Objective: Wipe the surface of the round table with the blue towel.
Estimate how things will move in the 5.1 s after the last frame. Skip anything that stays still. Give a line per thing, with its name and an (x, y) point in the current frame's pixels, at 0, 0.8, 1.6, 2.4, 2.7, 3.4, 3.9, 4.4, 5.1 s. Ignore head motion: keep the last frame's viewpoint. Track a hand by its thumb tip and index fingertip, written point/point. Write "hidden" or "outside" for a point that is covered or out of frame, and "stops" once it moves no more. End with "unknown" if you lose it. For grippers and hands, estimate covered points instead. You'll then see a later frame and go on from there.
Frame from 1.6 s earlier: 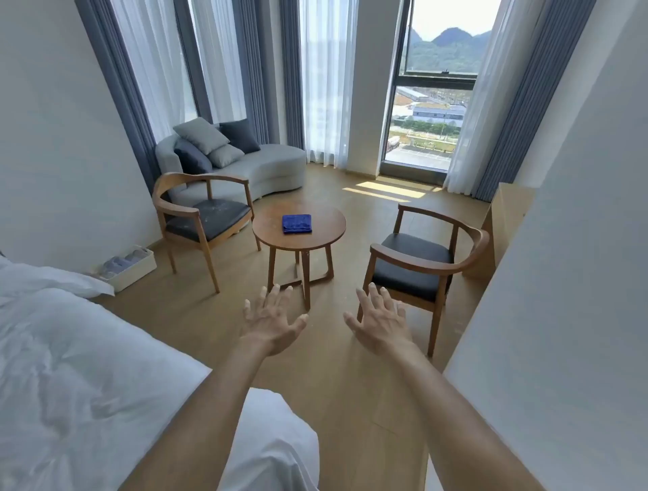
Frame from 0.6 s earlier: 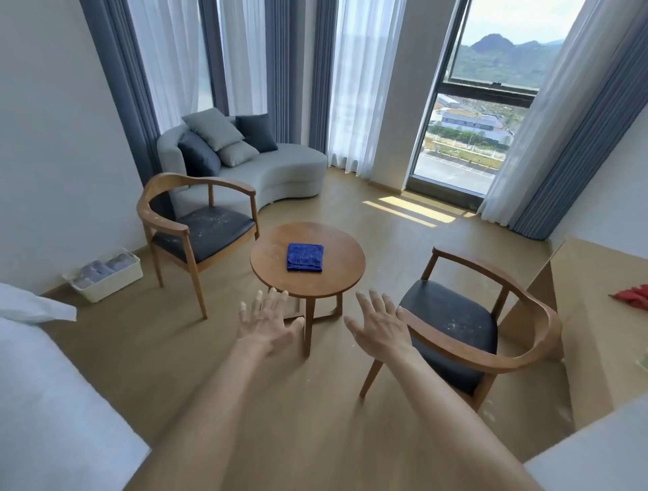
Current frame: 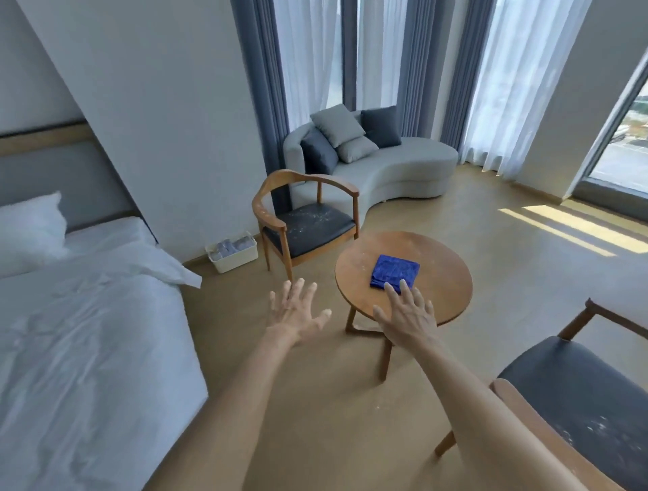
blue towel: (395, 273) (395, 273) (395, 273) (395, 273) (392, 273) (402, 252) (397, 264) (396, 270) (436, 287)
left hand: (328, 307)/(314, 279) (311, 225)/(306, 212) (378, 217)/(378, 210) (390, 254)/(393, 251) (387, 256)/(389, 254) (391, 239)/(399, 240) (374, 257)/(379, 261) (380, 244)/(384, 248) (398, 263)/(400, 264)
right hand: (375, 303)/(388, 280) (343, 243)/(356, 234) (399, 225)/(412, 224) (406, 260)/(411, 254) (408, 273)/(408, 265) (422, 258)/(420, 253) (401, 269)/(400, 266) (386, 269)/(393, 262) (424, 280)/(438, 278)

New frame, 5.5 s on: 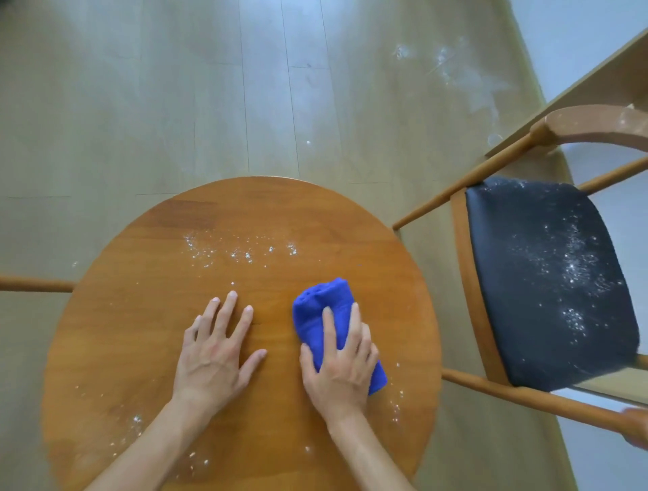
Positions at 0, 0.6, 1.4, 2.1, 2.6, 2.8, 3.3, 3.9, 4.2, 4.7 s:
blue towel: (336, 337) (422, 301) outside (429, 371) outside (375, 476) (389, 410) (404, 310) (384, 258) (346, 356)
left hand: (265, 338)/(242, 321) (269, 340)/(245, 315) (264, 347)/(248, 305) (264, 346)/(248, 303) (264, 346)/(248, 304) (263, 346)/(248, 305) (265, 345)/(249, 304) (264, 346)/(245, 312) (270, 339)/(251, 305) (268, 339)/(248, 304)
right hand: (308, 342)/(329, 312) (402, 303)/(412, 273) outside (409, 359)/(432, 344) outside outside/(369, 455) (359, 411)/(383, 387) (378, 297)/(404, 282) (356, 249)/(381, 235) (322, 375)/(330, 339)

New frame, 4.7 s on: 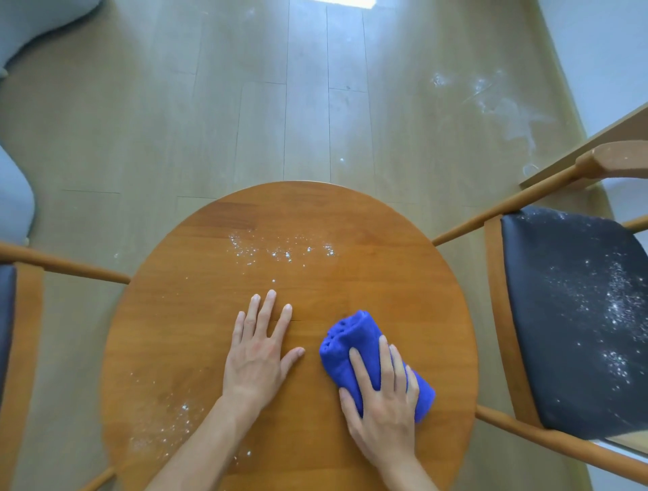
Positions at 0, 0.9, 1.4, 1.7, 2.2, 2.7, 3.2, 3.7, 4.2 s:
blue towel: (373, 370) (295, 244) (257, 251) (401, 252) (230, 272) (242, 265) (226, 291) (189, 385) (203, 387)
left hand: (298, 343)/(282, 307) (296, 370)/(296, 335) (254, 375)/(254, 337) (302, 373)/(302, 340) (234, 345)/(234, 346) (279, 251)/(246, 219) (251, 302)/(256, 252) (225, 382)/(220, 333) (228, 382)/(235, 339)
right hand: (348, 386)/(358, 351) (265, 242)/(291, 215) (257, 272)/(242, 249) (376, 249)/(393, 230) (220, 276)/(211, 258) (349, 279)/(359, 254) (356, 278)/(361, 254) stops

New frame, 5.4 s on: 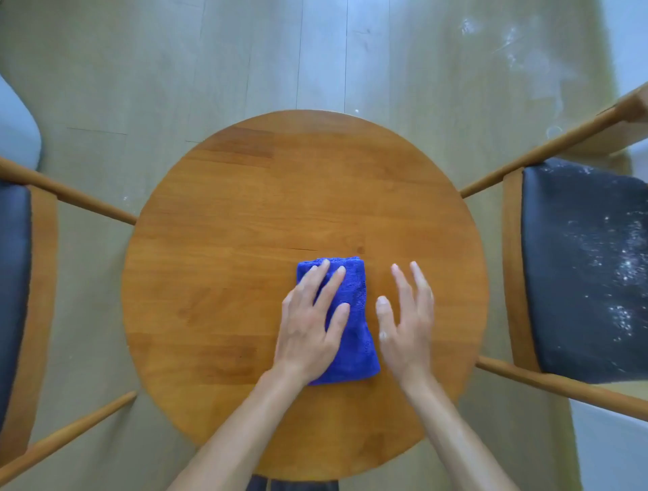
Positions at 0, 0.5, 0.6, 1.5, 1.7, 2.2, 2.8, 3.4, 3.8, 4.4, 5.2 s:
blue towel: (337, 319) (326, 373) (388, 360) (413, 354) (460, 356) (200, 415) (344, 422) (127, 291) (379, 236) (193, 184) (434, 248)
left hand: (340, 304)/(337, 270) (244, 303)/(234, 270) (245, 302)/(233, 267) (243, 299)/(234, 267) (244, 299)/(233, 266) (217, 284)/(233, 268) (221, 290)/(231, 269) (152, 245)/(164, 227) (166, 290)/(161, 256) (190, 277)/(179, 248) (231, 232)/(213, 203)
right hand: (384, 295)/(393, 265) (315, 388)/(312, 353) (375, 368)/(377, 336) (407, 364)/(401, 335) (437, 346)/(461, 330) (183, 426)/(170, 398) (317, 408)/(344, 386) (113, 296)/(120, 265) (355, 231)/(380, 212) (184, 192)/(177, 169) (411, 228)/(435, 222)

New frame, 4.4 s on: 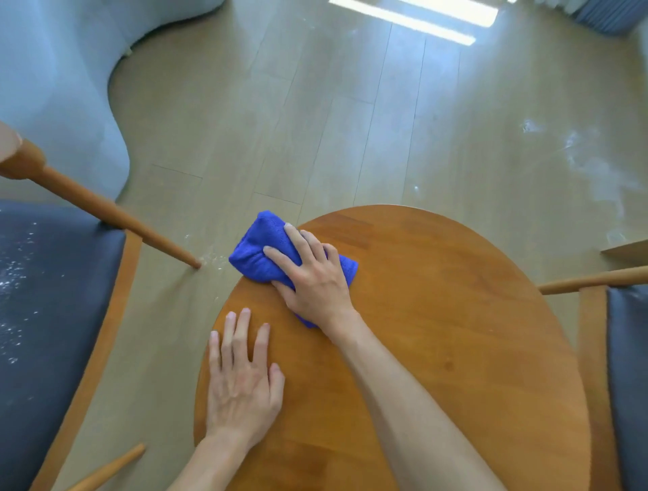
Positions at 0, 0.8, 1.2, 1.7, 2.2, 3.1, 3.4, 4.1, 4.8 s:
blue towel: (290, 265) (531, 379) (376, 236) (566, 422) (368, 281) (422, 438) (396, 435) (430, 443) outside
left hand: (272, 367)/(262, 329) (319, 324)/(303, 286) (316, 324)/(299, 286) (317, 324)/(303, 285) (315, 325)/(300, 286) (317, 323)/(302, 284) (316, 324)/(304, 289) (464, 462)/(473, 419) outside
right hand: (279, 273)/(277, 249) (506, 351)/(532, 348) (362, 249)/(364, 226) (540, 411)/(563, 397) (343, 289)/(355, 261) (389, 428)/(415, 404) (435, 458)/(436, 416) (519, 469)/(525, 434) (517, 469)/(527, 434)

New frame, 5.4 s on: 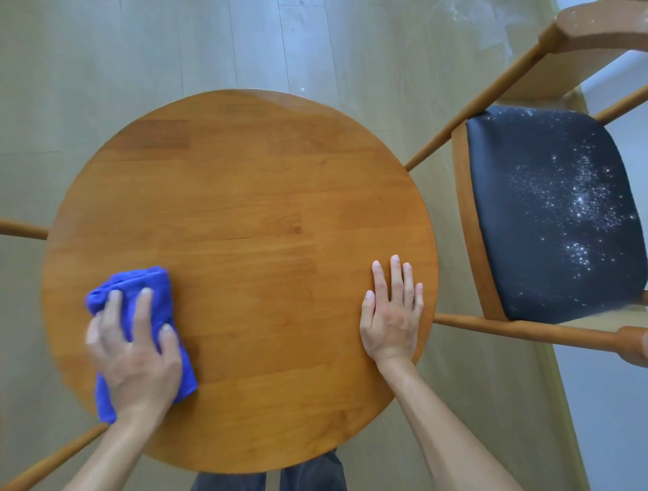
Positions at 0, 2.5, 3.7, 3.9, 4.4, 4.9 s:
blue towel: (140, 340) hidden (308, 329) (314, 328) (313, 324) (192, 364)

